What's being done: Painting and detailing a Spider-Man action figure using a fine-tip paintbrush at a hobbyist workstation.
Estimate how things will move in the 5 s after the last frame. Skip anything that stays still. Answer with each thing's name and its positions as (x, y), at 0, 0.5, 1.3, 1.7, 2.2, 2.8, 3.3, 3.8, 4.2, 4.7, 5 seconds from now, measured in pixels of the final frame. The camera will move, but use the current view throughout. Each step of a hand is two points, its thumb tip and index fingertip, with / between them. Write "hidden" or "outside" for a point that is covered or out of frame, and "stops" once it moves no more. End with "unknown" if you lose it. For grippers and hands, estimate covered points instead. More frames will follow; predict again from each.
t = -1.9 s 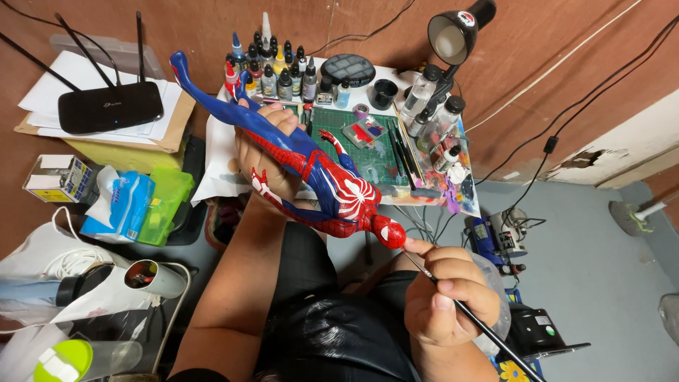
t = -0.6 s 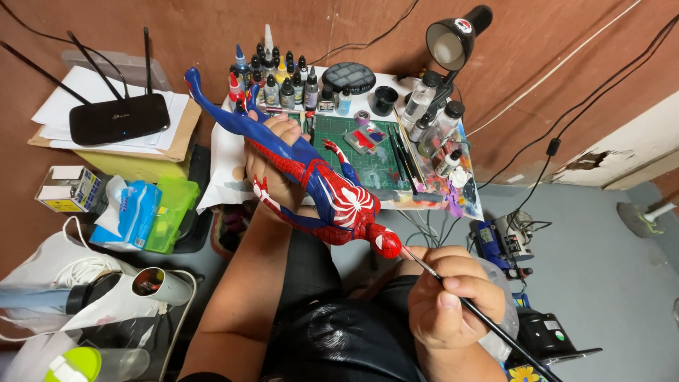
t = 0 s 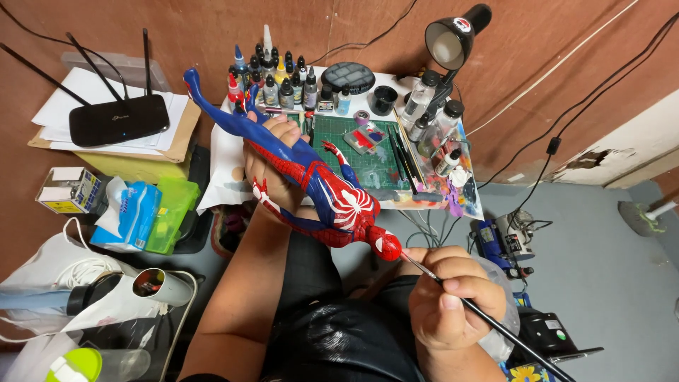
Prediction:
Spider-Man action figure: (313, 175) (312, 177) (250, 165) (253, 163) (295, 141) (369, 173) (387, 180) (390, 183) (394, 174) (366, 150) (361, 145)
black fine-tip paintbrush: (483, 316) (481, 317) (414, 124) (388, 127) (495, 138) (515, 284) (503, 307) (512, 304) (504, 306) (501, 318) (488, 310)
left hand: (295, 146)/(304, 133) (294, 145)/(305, 135) (242, 141)/(258, 133) (247, 133)/(262, 132) (327, 160)/(326, 138) (375, 206)/(373, 207) (373, 194)/(390, 176) (372, 193)/(391, 182) (376, 186)/(386, 166) (374, 149)/(375, 136) (371, 150)/(368, 131)
right hand: (449, 295)/(451, 289) (446, 295)/(447, 287) (387, 132)/(388, 132) (373, 135)/(377, 134) (453, 125)/(460, 115) (493, 282)/(502, 269) (480, 303)/(483, 291) (474, 294)/(479, 283) (487, 307)/(504, 298) (476, 302)/(496, 306) (466, 285)/(479, 285)

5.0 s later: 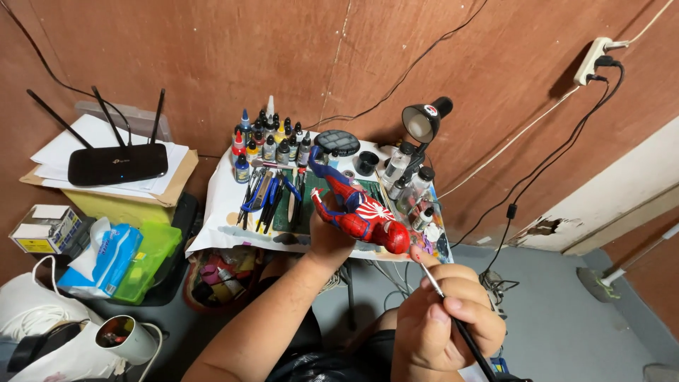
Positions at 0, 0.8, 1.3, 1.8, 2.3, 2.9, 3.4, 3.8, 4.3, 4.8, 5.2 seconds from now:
black fine-tip paintbrush: (460, 327) (447, 320) (444, 318) (450, 319) stops
right hand: (442, 307)/(453, 307) (431, 306)/(441, 305) (427, 306)/(434, 304) (429, 305)/(435, 304) (428, 300)/(434, 300) (434, 301)/(439, 300) (433, 298)/(441, 298) (432, 298)/(438, 297) (431, 295)/(439, 295) (433, 298)/(439, 297) (430, 298)/(435, 299)

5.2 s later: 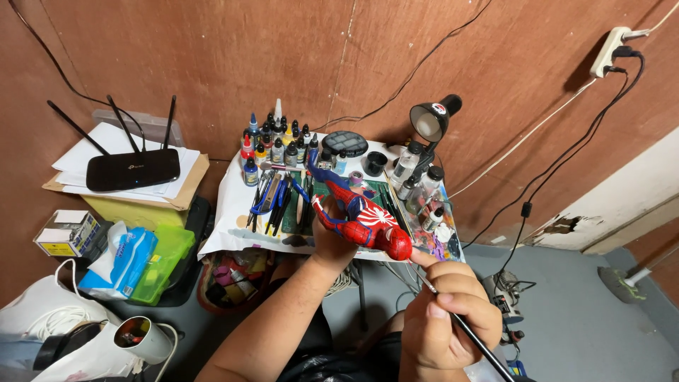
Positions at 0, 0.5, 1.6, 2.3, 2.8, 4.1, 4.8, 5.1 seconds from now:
black fine-tip paintbrush: (462, 322) (470, 319) (483, 318) (483, 320) (484, 320) (484, 319) (490, 321) (491, 317)
left hand: (360, 203)/(360, 188) (356, 204)/(354, 192) (338, 202)/(341, 192) (341, 201)/(341, 190) (340, 205)/(339, 191) (340, 203)/(341, 191) stops
right hand: (437, 303)/(442, 304) (451, 304)/(459, 301) (454, 289)/(459, 290) (451, 289)/(458, 290) (455, 292)/(461, 292) (455, 288)/(462, 287) (459, 291)/(468, 293) (460, 285)/(467, 284)

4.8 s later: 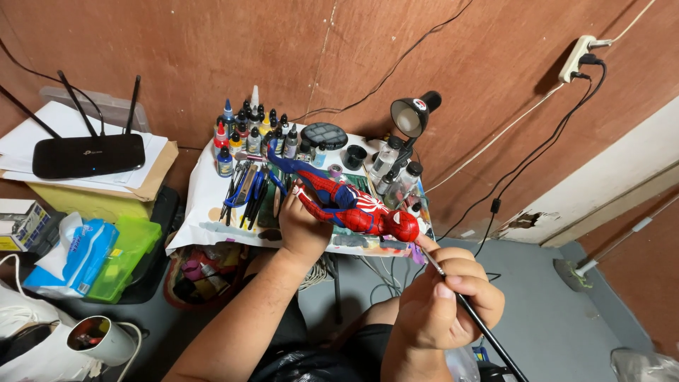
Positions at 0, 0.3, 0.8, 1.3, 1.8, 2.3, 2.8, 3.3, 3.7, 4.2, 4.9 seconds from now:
Spider-Man action figure: (334, 193) (336, 193) (330, 190) (331, 188) (329, 191) (322, 202) (321, 221) stops
black fine-tip paintbrush: (473, 315) (474, 311) (484, 305) (478, 292) (479, 293) (484, 283) (479, 279) (475, 279) (473, 279) (475, 280) (474, 271)
left hand: (322, 199)/(328, 186) (324, 201)/(327, 186) (311, 196)/(309, 183) (303, 210)/(303, 207) (296, 214)/(291, 212) (290, 224)/(297, 179) (295, 208)/(287, 191) (305, 238)/(282, 192) (297, 258)/(283, 195) (297, 209)/(286, 195) (299, 224)/(288, 193)
right hand: (444, 286)/(452, 287) (444, 280)/(451, 279) (458, 285)/(466, 283) (451, 261)/(457, 262) (449, 264)/(455, 264) (456, 268)/(460, 265) (452, 269)/(458, 265) (448, 268)/(453, 265) (446, 266)/(451, 263) (448, 266)/(454, 264) (452, 264)/(454, 261)

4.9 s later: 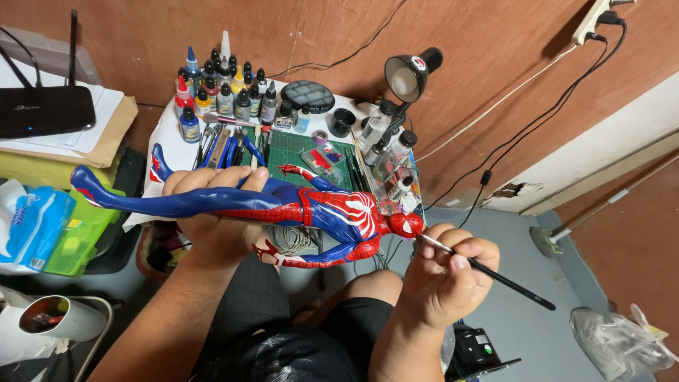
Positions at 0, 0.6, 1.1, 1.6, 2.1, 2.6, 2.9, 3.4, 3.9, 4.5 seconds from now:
left hand: (275, 212)/(261, 171) (271, 194)/(263, 171) (267, 181)/(264, 173) (269, 185)/(265, 171) (267, 188)/(263, 172) (267, 189)/(264, 170) (269, 188)/(264, 171) (274, 193)/(265, 173) (268, 187)/(262, 171) (264, 185)/(259, 175)

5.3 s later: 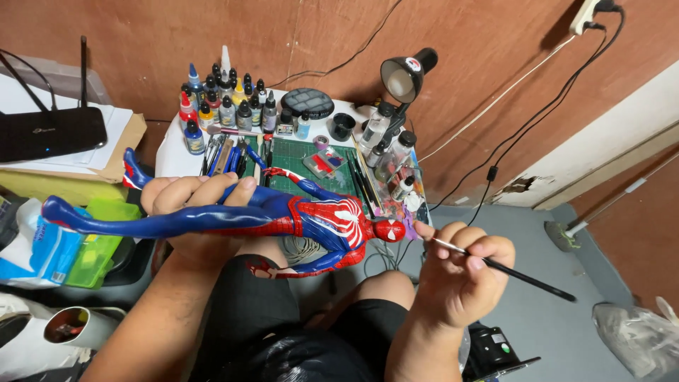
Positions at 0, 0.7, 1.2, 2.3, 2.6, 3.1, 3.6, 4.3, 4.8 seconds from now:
Spider-Man action figure: (295, 216) (283, 220) (251, 178) (330, 285) (330, 291) (333, 293) (344, 290) (349, 298) (343, 298)
black fine-tip paintbrush: (495, 265) (497, 273) (512, 288) (474, 283) (471, 283) (464, 287) (486, 268) (476, 261) (490, 252)
left hand: (259, 197)/(251, 184) (234, 179)/(241, 180) (273, 219)/(278, 210) (320, 325)/(329, 308) (315, 330)/(324, 321) (318, 333)/(334, 317) (339, 328)/(339, 312) (341, 338)/(342, 320) (335, 337)/(339, 321)
right hand: (471, 260)/(471, 256) (479, 269)/(477, 266) (485, 282)/(487, 276) (455, 274)/(461, 263) (457, 281)/(450, 260) (450, 286)/(450, 268) (457, 245)/(451, 241) (446, 239)/(443, 236) (477, 236)/(465, 234)

